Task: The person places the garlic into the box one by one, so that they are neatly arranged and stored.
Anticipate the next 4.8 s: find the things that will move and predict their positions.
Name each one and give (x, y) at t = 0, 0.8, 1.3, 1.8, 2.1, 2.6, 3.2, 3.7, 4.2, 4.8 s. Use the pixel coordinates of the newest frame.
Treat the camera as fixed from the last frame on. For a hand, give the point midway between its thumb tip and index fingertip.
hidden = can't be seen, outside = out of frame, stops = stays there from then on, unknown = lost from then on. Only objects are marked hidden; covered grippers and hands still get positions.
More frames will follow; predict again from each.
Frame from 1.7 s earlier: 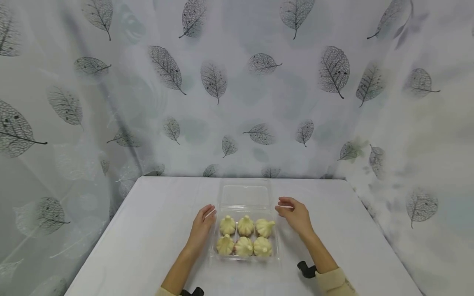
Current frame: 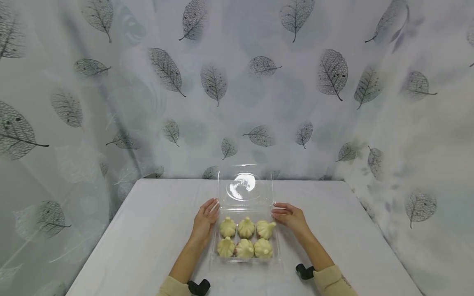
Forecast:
clear plastic clamshell box: (245, 219) (245, 220) (246, 232) (246, 234) stops
left hand: (216, 207) (216, 208) (216, 210) (217, 210) (217, 209) (217, 209) (215, 210) (213, 222) (211, 237) (211, 249)
right hand: (277, 210) (276, 211) (277, 212) (280, 215) (280, 212) (280, 215) (281, 221) (283, 230) (284, 243) (283, 256)

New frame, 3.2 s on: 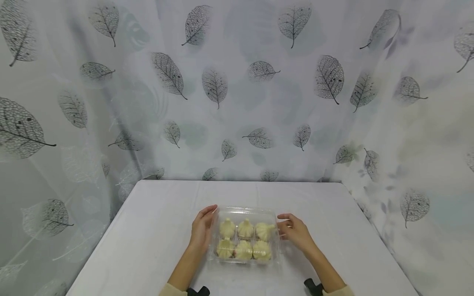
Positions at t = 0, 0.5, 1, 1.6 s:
left hand: (214, 210) (213, 222) (210, 236) (211, 249)
right hand: (280, 221) (281, 230) (283, 243) (282, 255)

